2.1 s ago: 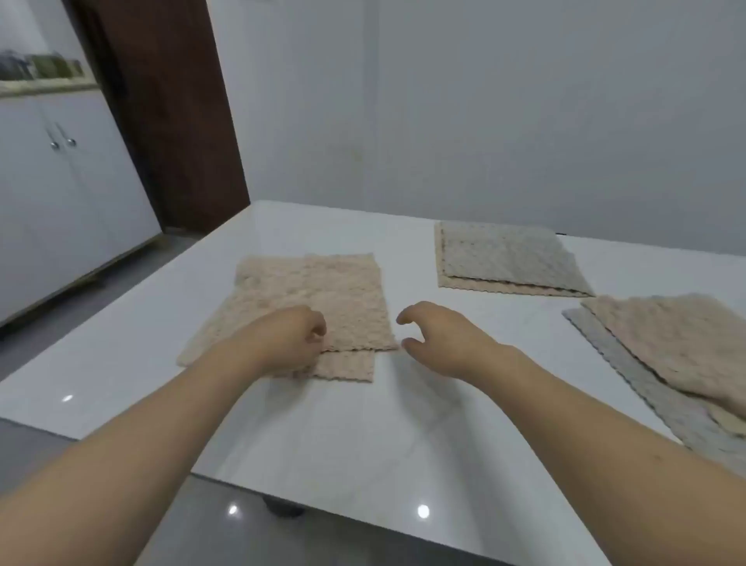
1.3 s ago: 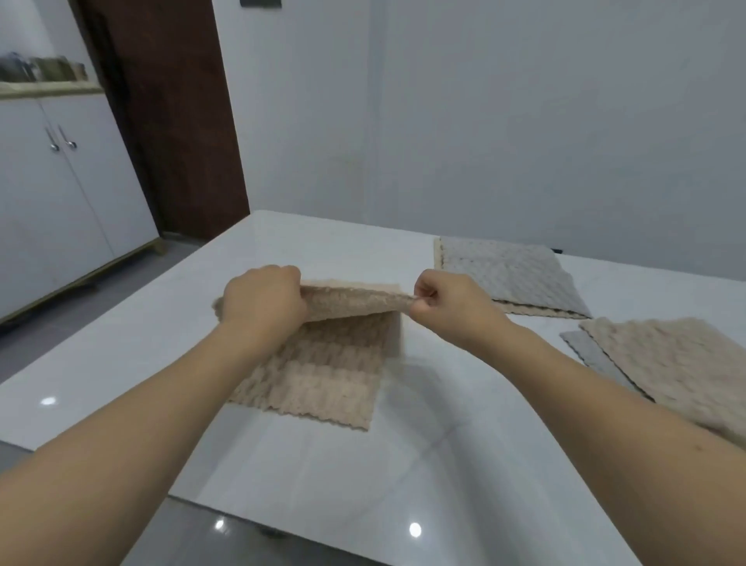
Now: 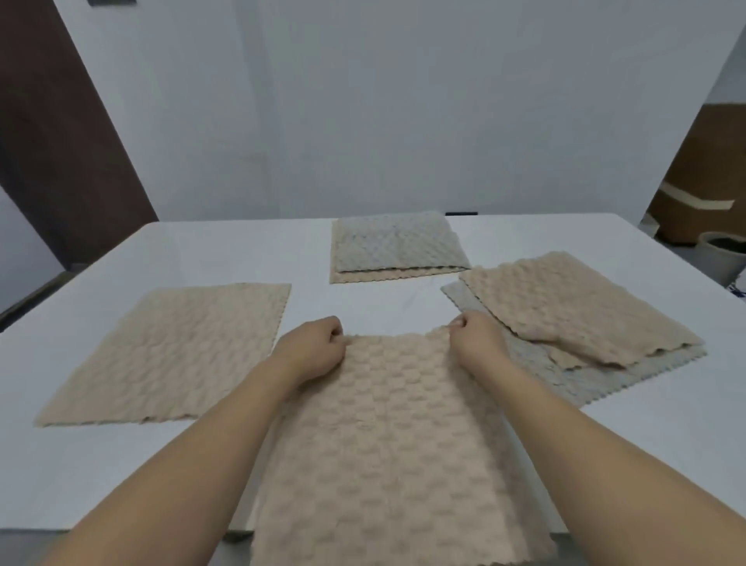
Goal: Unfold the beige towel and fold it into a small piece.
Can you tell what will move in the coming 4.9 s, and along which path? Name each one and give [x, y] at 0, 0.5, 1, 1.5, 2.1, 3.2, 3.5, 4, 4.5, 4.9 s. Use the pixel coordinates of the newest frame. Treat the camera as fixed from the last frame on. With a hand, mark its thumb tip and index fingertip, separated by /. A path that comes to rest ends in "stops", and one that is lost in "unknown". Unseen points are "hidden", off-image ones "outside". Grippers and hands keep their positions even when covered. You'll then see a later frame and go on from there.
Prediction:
beige textured towel: [394, 432] [382, 394] [379, 392] [378, 395] [384, 385] [381, 385] [381, 388] stops
left hand: [338, 336]/[336, 344] [328, 306]/[320, 310] [369, 318]/[362, 298] [324, 321]/[316, 301] [372, 355]/[358, 327] [377, 401]/[361, 362] [352, 404]/[336, 364] [354, 398]/[333, 360] [335, 412]/[321, 371] [333, 384]/[314, 348]
right hand: [461, 329]/[454, 338] [443, 303]/[437, 293] [390, 315]/[390, 296] [419, 313]/[424, 293] [395, 346]/[401, 320] [403, 391]/[407, 356] [423, 394]/[425, 356] [408, 381]/[413, 345] [430, 398]/[431, 361] [416, 369]/[423, 336]

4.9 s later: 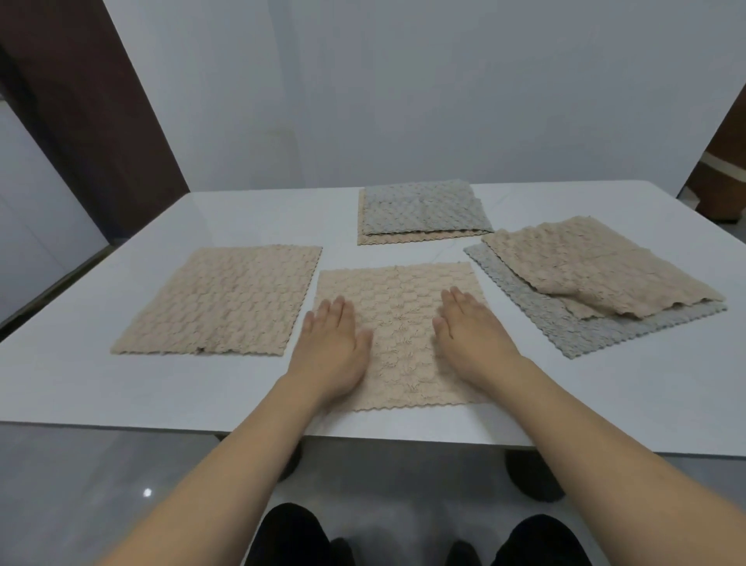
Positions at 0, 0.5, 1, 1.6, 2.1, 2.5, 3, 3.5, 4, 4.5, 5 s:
beige textured towel: [402, 330] [404, 329] [401, 328] [402, 334] [406, 332] [407, 305] [418, 320] [413, 331] stops
left hand: [364, 324]/[346, 295] [369, 320]/[356, 294] [378, 284]/[366, 264] [350, 281]/[337, 265] [342, 263]/[346, 262] [340, 226]/[348, 226] [348, 319]/[352, 315] [342, 363]/[347, 361] [350, 376]/[338, 378] [357, 369]/[350, 374] [394, 373]/[394, 371]
right hand: [439, 314]/[446, 286] [439, 314]/[441, 289] [418, 284]/[422, 262] [444, 278]/[452, 259] [438, 257]/[436, 255] [468, 225]/[457, 226] [504, 306]/[492, 304] [506, 350]/[496, 350] [502, 365]/[492, 361] [502, 365]/[507, 372] [519, 371]/[515, 361]

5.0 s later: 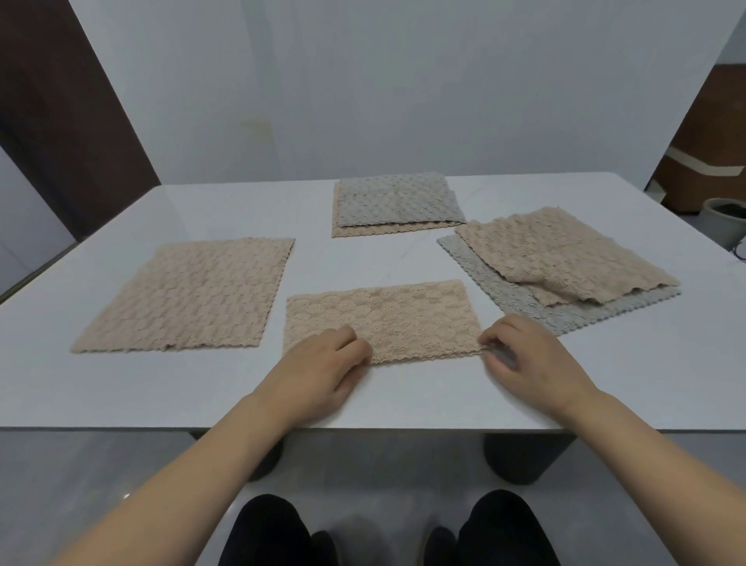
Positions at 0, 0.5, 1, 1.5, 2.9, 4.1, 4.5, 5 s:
left hand: [363, 363]/[365, 361] [358, 356]/[357, 360] [355, 355]/[354, 360] [370, 311]/[361, 288] [370, 316]/[360, 288] [324, 309]/[306, 285] [373, 315]/[361, 288] [323, 319]/[314, 292]
right hand: [487, 357]/[483, 348] [480, 351]/[477, 348] [486, 341]/[474, 342] [402, 302]/[407, 280] [403, 311]/[402, 285] [435, 297]/[442, 274] [399, 309]/[397, 284] [437, 308]/[440, 283]

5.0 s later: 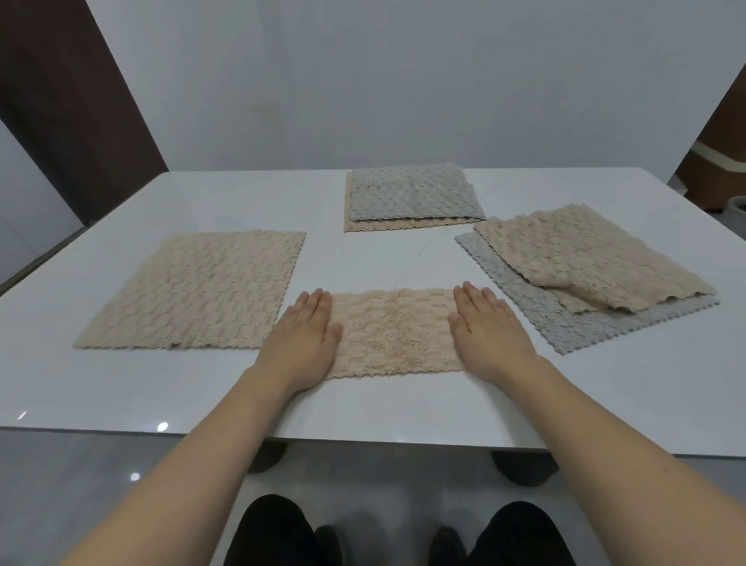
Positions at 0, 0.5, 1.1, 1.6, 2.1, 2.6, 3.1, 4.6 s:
beige textured towel: [390, 331] [391, 334] [399, 346] [398, 340] [411, 340] [438, 322] [437, 319] [429, 314]
left hand: [335, 320]/[325, 291] [335, 295]/[321, 313] [319, 342]/[335, 346] [291, 370]/[329, 363] [356, 329]/[355, 336] [405, 280]/[396, 297] [407, 275]/[398, 289] [396, 294]/[394, 303]
right hand: [456, 312]/[459, 285] [394, 349]/[400, 341] [333, 455]/[363, 404] [346, 401]/[374, 410] [437, 329]/[429, 334] [483, 297]/[484, 310] [471, 286]/[476, 301] [428, 270]/[458, 288]

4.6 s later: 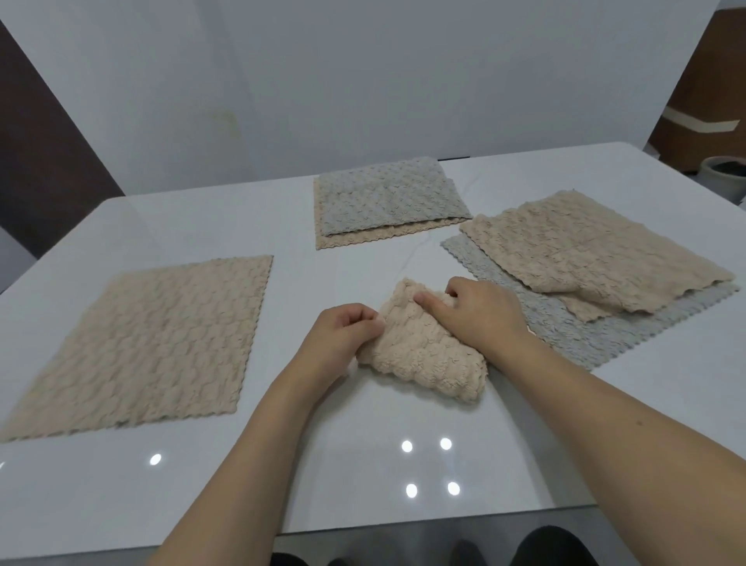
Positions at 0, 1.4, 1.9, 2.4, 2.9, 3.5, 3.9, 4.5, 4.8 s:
beige textured towel: [424, 343] [423, 305] [417, 303] [413, 299] [413, 305] [412, 307] [411, 310] [423, 298] [414, 304]
left hand: [383, 326]/[382, 337] [474, 366]/[436, 326] [418, 365]/[427, 353] [414, 346]/[418, 334] [385, 354]/[401, 344] [396, 354]/[400, 350] [388, 363]/[390, 359] [421, 292]/[407, 265] [388, 320]/[379, 286]
right hand: [417, 291]/[452, 305] [458, 263]/[464, 295] [454, 263]/[468, 294] [451, 267]/[463, 291] [451, 266]/[464, 293] [446, 270]/[461, 288] [446, 270]/[460, 287] [451, 266]/[464, 284] [451, 264]/[465, 285]

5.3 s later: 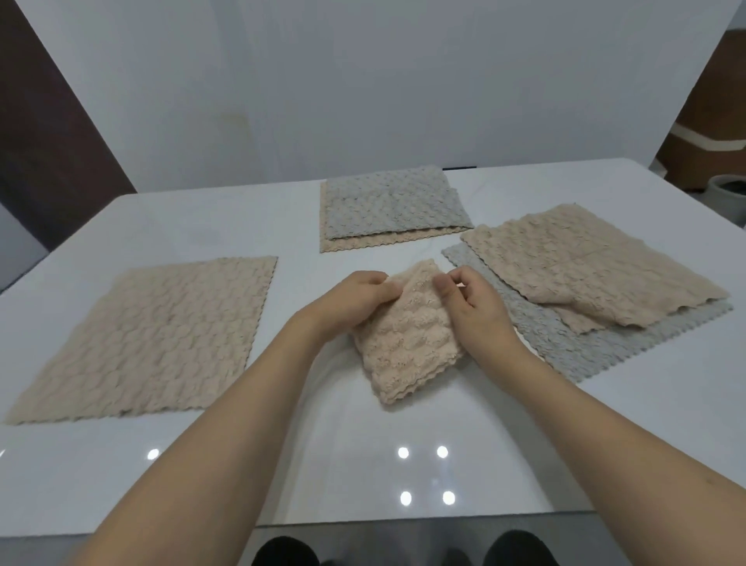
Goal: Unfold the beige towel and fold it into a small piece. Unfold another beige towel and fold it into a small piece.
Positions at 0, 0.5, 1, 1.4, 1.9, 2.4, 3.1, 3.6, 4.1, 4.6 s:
beige textured towel: [408, 330] [314, 305] [102, 271] [42, 279] [50, 280] [40, 279] stops
beige textured towel: [157, 333] [157, 333] [157, 333] [157, 333] [157, 333] [157, 333] [279, 365] [326, 372] stops
left hand: [408, 282]/[396, 297] [273, 264]/[276, 285] [61, 251]/[71, 267] outside/[5, 281] [7, 279]/[10, 286] [133, 249]/[132, 235] [258, 336]/[233, 315] [292, 301]/[287, 280] [321, 302]/[314, 274] [258, 307]/[247, 284]
right hand: [434, 272]/[439, 290] [356, 270]/[362, 282] [142, 234]/[163, 241] [87, 252]/[92, 255] [97, 249]/[110, 247] [218, 236]/[239, 229] [371, 332]/[373, 345] [389, 287]/[387, 276] [342, 296]/[348, 271] [406, 285]/[424, 259]

